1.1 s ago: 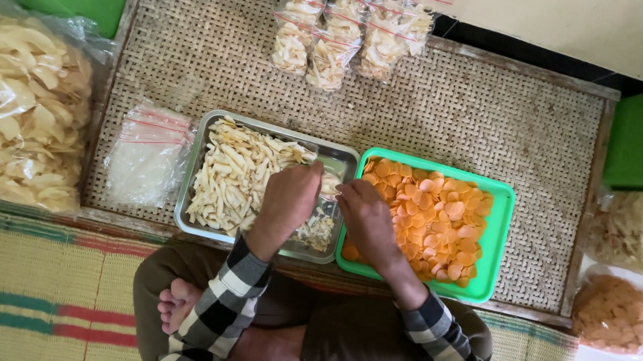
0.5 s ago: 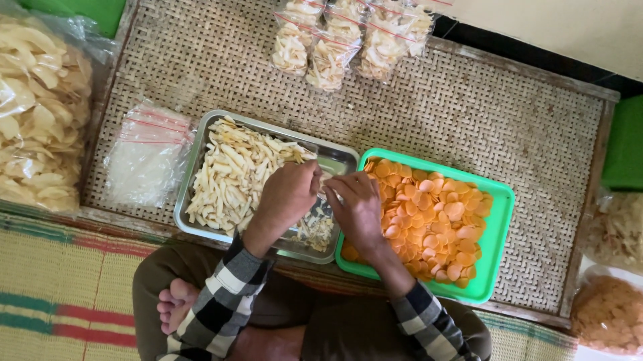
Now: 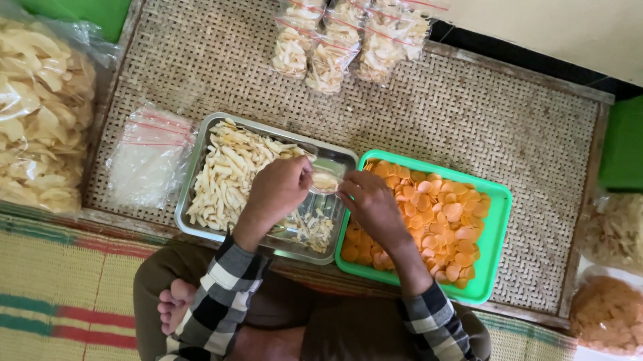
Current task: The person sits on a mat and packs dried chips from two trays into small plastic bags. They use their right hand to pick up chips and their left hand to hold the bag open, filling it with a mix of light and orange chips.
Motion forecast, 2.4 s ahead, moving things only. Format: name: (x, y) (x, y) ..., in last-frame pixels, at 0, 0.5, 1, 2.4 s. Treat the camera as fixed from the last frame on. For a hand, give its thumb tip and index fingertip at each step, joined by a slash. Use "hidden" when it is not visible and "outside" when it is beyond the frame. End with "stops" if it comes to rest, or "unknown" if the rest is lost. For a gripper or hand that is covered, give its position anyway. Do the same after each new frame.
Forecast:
small clear zip bag of pale chips: (323, 182) (326, 186) (326, 187) (362, 118)
left hand: (311, 177)/(311, 180) (328, 182)/(324, 177) (322, 182)/(321, 183) (313, 149)/(306, 122)
right hand: (340, 195)/(340, 191) (340, 188)/(340, 181) (341, 183)/(340, 175) (357, 130)/(377, 112)

